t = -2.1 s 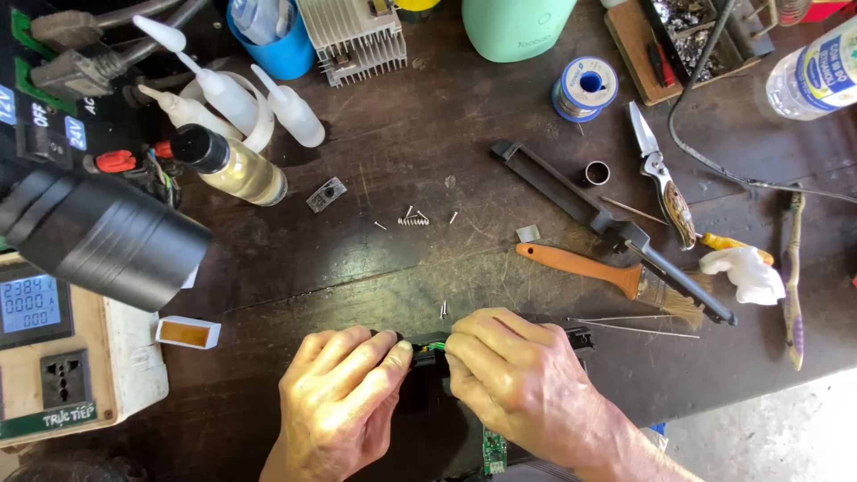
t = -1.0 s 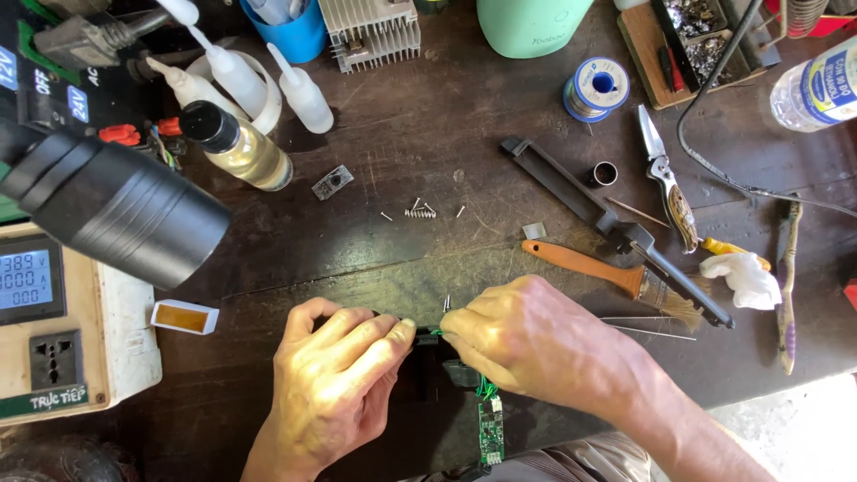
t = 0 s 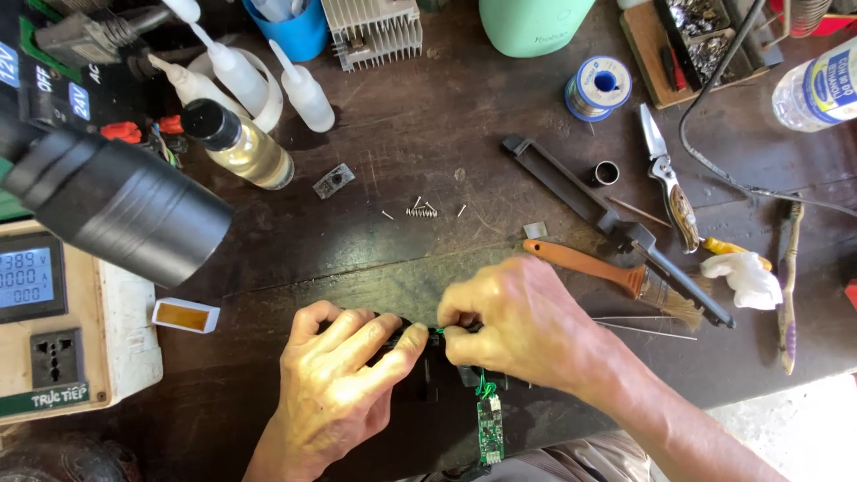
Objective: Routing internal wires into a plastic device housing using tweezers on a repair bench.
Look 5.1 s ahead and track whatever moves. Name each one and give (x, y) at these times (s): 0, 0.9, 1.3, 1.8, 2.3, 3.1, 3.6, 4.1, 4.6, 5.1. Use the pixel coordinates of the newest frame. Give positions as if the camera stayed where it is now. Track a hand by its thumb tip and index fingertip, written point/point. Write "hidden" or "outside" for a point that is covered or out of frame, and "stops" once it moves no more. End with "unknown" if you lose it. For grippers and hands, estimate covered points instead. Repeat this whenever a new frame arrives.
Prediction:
black plastic device housing: (434, 348) (462, 343) (449, 350) (450, 350) (457, 350) (451, 357) (445, 356) (429, 355) (423, 348) (424, 347)
green circuit board with green wires: (490, 430) (493, 428) (493, 428) (493, 428) (498, 429) (549, 353) (557, 363) stops
metal tweezers: (643, 325) (643, 325) (639, 299) hidden hidden (730, 382) (762, 444) (515, 423) (451, 360) (436, 355)
left hand: (391, 335)/(420, 333) (407, 334)/(423, 331) (398, 338)/(416, 336) (412, 329)/(413, 335) (414, 332)/(412, 340) (402, 343)/(403, 346) (398, 343)/(399, 350) (395, 339)/(403, 341) (393, 330)/(402, 333) (394, 329)/(401, 331)
right hand: (457, 339)/(452, 330) (639, 347)/(635, 309) (650, 327)/(660, 302) unknown

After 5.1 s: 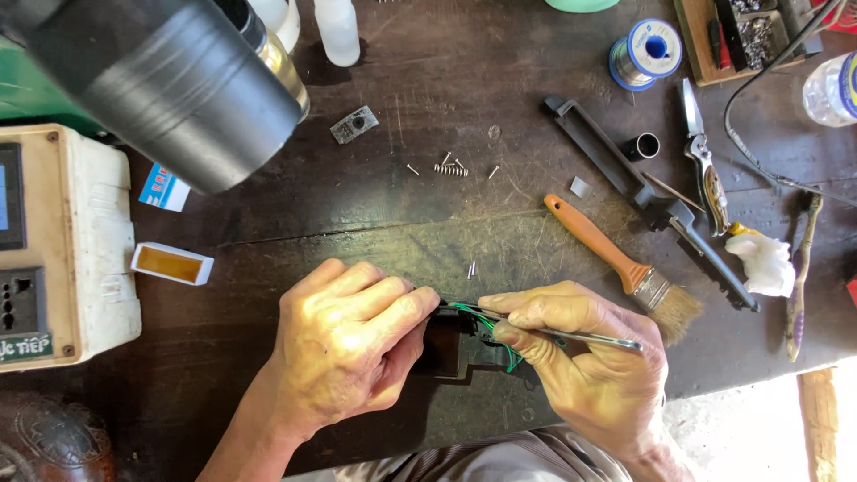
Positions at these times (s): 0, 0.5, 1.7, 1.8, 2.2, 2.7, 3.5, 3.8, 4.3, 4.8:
green circuit board with green wires: (599, 348) (599, 348) (599, 348) (599, 348) (599, 348) (599, 348) (599, 348) (599, 348) (599, 348) (539, 411)
metal tweezers: (560, 331) (564, 348) (551, 384) (539, 394) (555, 391) (541, 385) (538, 380) (536, 382) (592, 324) (566, 356)
right hand: (490, 328)/(517, 322) (487, 331)/(503, 327) (515, 380)/(519, 374) (519, 401)/(512, 386) (495, 360)/(514, 374) (488, 352)/(494, 367) (480, 340)/(490, 352) (484, 341)/(492, 357) (548, 329)/(545, 310) (489, 350)/(498, 331)

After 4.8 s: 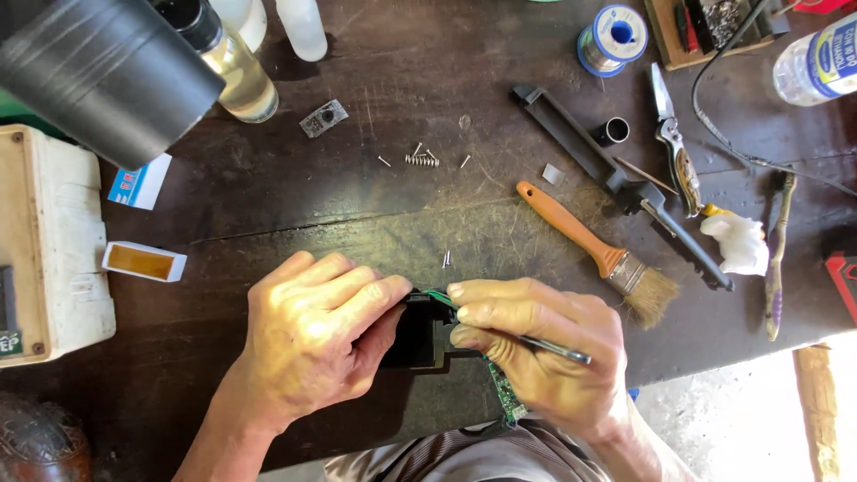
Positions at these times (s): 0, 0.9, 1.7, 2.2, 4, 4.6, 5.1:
black plastic device housing: (426, 316) (439, 317) (437, 314) (428, 309) (464, 323) stops
green circuit board with green wires: (505, 394) (511, 391) (510, 390) (510, 390) (510, 390) (510, 390) (536, 360)
metal tweezers: (529, 337) (515, 319) (504, 302) (468, 289) (687, 283) stops
left hand: (399, 290)/(400, 294) (393, 297)/(426, 294) (384, 304)/(427, 292) (387, 298)/(420, 291) (439, 296)/(423, 312) (434, 299)/(415, 315) (432, 302)/(418, 315)
right hand: (454, 334)/(462, 316) (460, 317)/(473, 305) (475, 294)/(479, 284) (450, 297)/(456, 297) (671, 264)/(688, 255) (491, 440)/(489, 446) (601, 395)/(623, 386)

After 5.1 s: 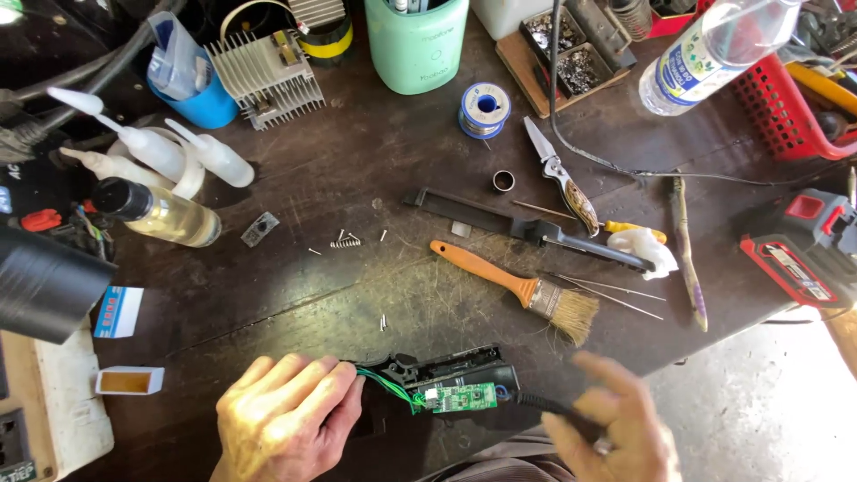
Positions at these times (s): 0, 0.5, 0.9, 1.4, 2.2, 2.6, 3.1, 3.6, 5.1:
black plastic device housing: (386, 378) (379, 371) (380, 372) (382, 375) (381, 375) (379, 371) (378, 374) (379, 376) (373, 390)
green circuit board with green wires: (462, 398) (448, 369) (450, 370) (455, 381) (449, 376) (449, 379) (448, 376) stops
left hand: (355, 366)/(346, 379) (354, 366)/(342, 377) (354, 367)/(344, 377) (349, 368)/(346, 378) (351, 368)/(346, 380) (350, 362)/(340, 384) (348, 365)/(337, 389) (358, 377)/(341, 385) (354, 444)/(335, 416)
right hand: (547, 416)/(563, 404) (515, 365)/(504, 332) (507, 374)/(493, 360) (509, 376)/(497, 380) (475, 391)/(481, 375) (470, 382)/(482, 376) (471, 385)/(482, 374) (470, 381)/(481, 367) (464, 385)/(472, 364)

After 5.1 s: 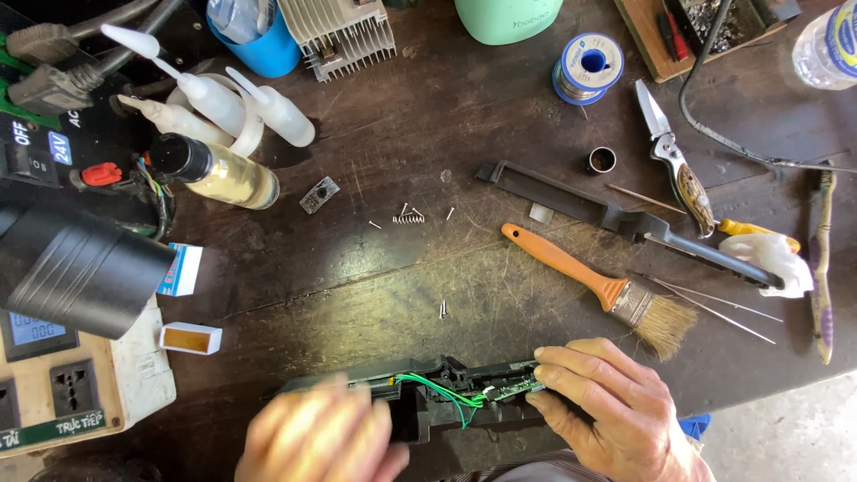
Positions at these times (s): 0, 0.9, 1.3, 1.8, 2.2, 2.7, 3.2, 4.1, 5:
left hand: (404, 436)/(387, 407) (318, 432)/(345, 413) (347, 471)/(340, 422) (368, 443)/(347, 418) (475, 443)/(445, 421) (458, 414)/(449, 423) (430, 464)/(399, 412) (343, 428)/(351, 420) (360, 442)/(376, 407)

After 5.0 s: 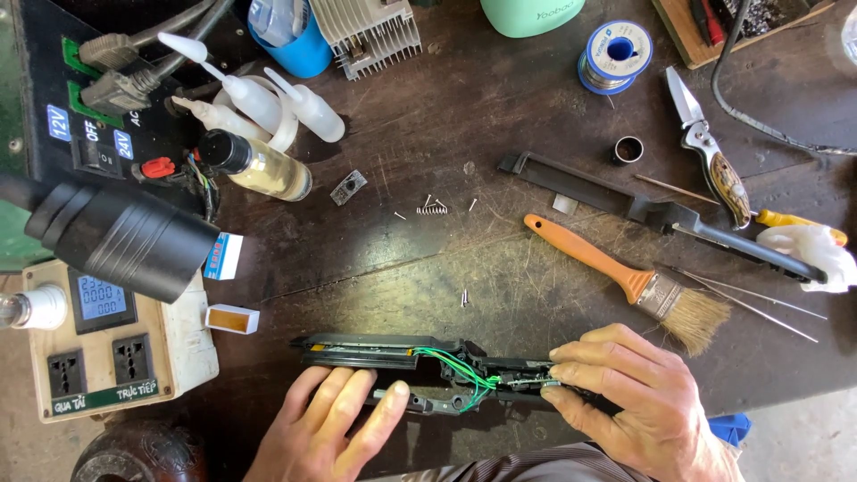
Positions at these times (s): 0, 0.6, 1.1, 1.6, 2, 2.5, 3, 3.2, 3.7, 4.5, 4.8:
black plastic device housing: (445, 364) (444, 366) (433, 366) (432, 373) (449, 368) (471, 365) (486, 357) (486, 356) (490, 355) (478, 364) (453, 372)
green circuit board with green wires: (529, 380) (525, 379) (515, 385) (526, 377) (537, 366) (535, 371) (544, 367) (544, 367) (551, 362) (587, 350) (570, 361)
left hand: (384, 421)/(399, 389) (392, 417)/(396, 395) (372, 437)/(357, 381) (370, 371)/(393, 363) (444, 385)/(429, 370) (494, 373)/(465, 338) (488, 367)/(475, 336) (474, 366)/(486, 344) (514, 383)/(504, 349) (414, 386)/(413, 378) (393, 402)/(384, 383)
right hand: (542, 389)/(554, 375) (541, 391)/(556, 376) (532, 396)/(548, 381) (542, 383)/(556, 368) (553, 372)/(570, 359) (552, 381)/(571, 366) (550, 371)/(582, 362) (554, 367)/(592, 359) (570, 362)/(586, 362) (620, 369)/(616, 361) (605, 367)/(601, 364)

